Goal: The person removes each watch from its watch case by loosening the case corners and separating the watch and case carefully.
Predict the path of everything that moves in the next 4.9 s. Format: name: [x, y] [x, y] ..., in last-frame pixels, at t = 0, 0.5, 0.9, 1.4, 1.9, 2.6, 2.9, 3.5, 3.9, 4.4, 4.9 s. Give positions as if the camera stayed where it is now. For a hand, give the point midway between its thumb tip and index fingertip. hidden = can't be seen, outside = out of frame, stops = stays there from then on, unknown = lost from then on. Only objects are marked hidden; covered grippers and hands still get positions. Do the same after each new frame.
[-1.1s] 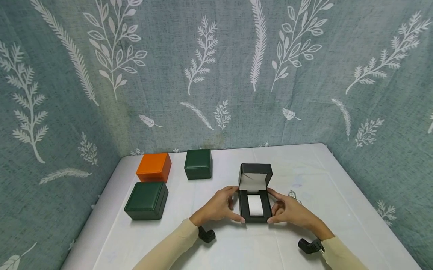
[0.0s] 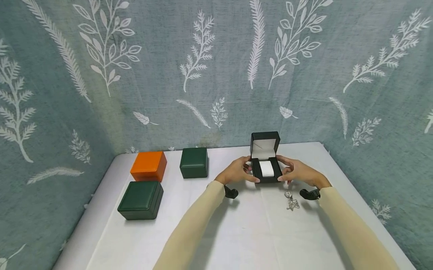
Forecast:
left hand: [249, 167] [250, 165] [250, 165] [250, 165] [244, 173] [219, 184] [199, 176] [176, 161] [176, 158] stops
right hand: [272, 166] [271, 165] [271, 165] [271, 166] [273, 168] [249, 187] [238, 190] [220, 187] [210, 181] [204, 174] [200, 171]

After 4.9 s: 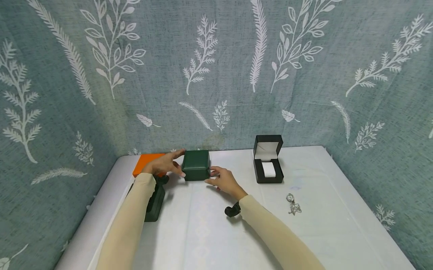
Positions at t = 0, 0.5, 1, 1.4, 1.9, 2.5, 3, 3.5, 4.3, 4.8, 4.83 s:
green watch box: [196, 165] [195, 166] [199, 167] [207, 175] [223, 188] [235, 206] [236, 211] stops
left hand: [181, 160] [181, 161] [183, 163] [189, 170] [204, 184] [217, 202] [218, 208] [217, 208] [219, 212] stops
right hand: [202, 173] [201, 170] [204, 173] [213, 181] [230, 195] [243, 215] [244, 221] [247, 213] [242, 208] stops

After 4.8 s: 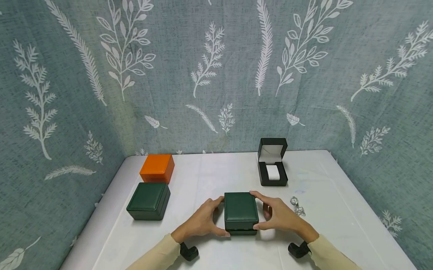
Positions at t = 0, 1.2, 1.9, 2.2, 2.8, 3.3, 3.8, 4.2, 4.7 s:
right hand: [246, 207] [247, 190] [249, 188] [249, 193] [245, 212] stops

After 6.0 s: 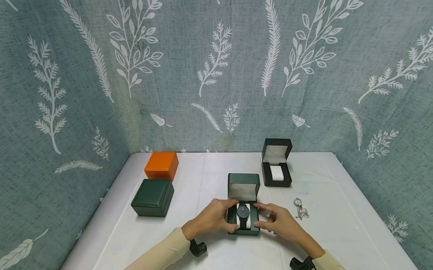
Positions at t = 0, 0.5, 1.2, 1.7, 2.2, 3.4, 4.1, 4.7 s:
right hand: [248, 213] [247, 213] [247, 209] [241, 211] stops

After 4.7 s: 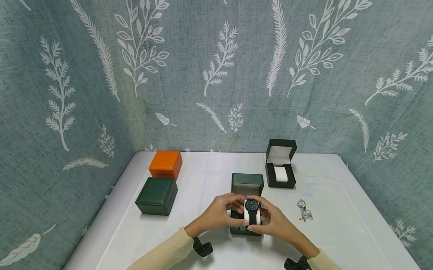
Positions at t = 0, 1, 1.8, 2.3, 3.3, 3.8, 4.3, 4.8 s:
black wristwatch: [252, 208] [256, 207] [263, 207] [272, 207] [277, 208] [279, 207] stops
right hand: [242, 210] [247, 209] [252, 208] [262, 207] [267, 208] [270, 206] stops

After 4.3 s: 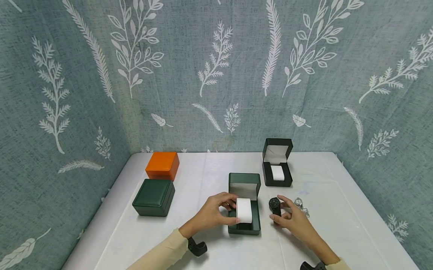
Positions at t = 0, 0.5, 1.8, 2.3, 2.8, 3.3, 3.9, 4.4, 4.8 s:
right hand: [268, 204] [269, 204] [263, 207] [253, 213] [249, 214] stops

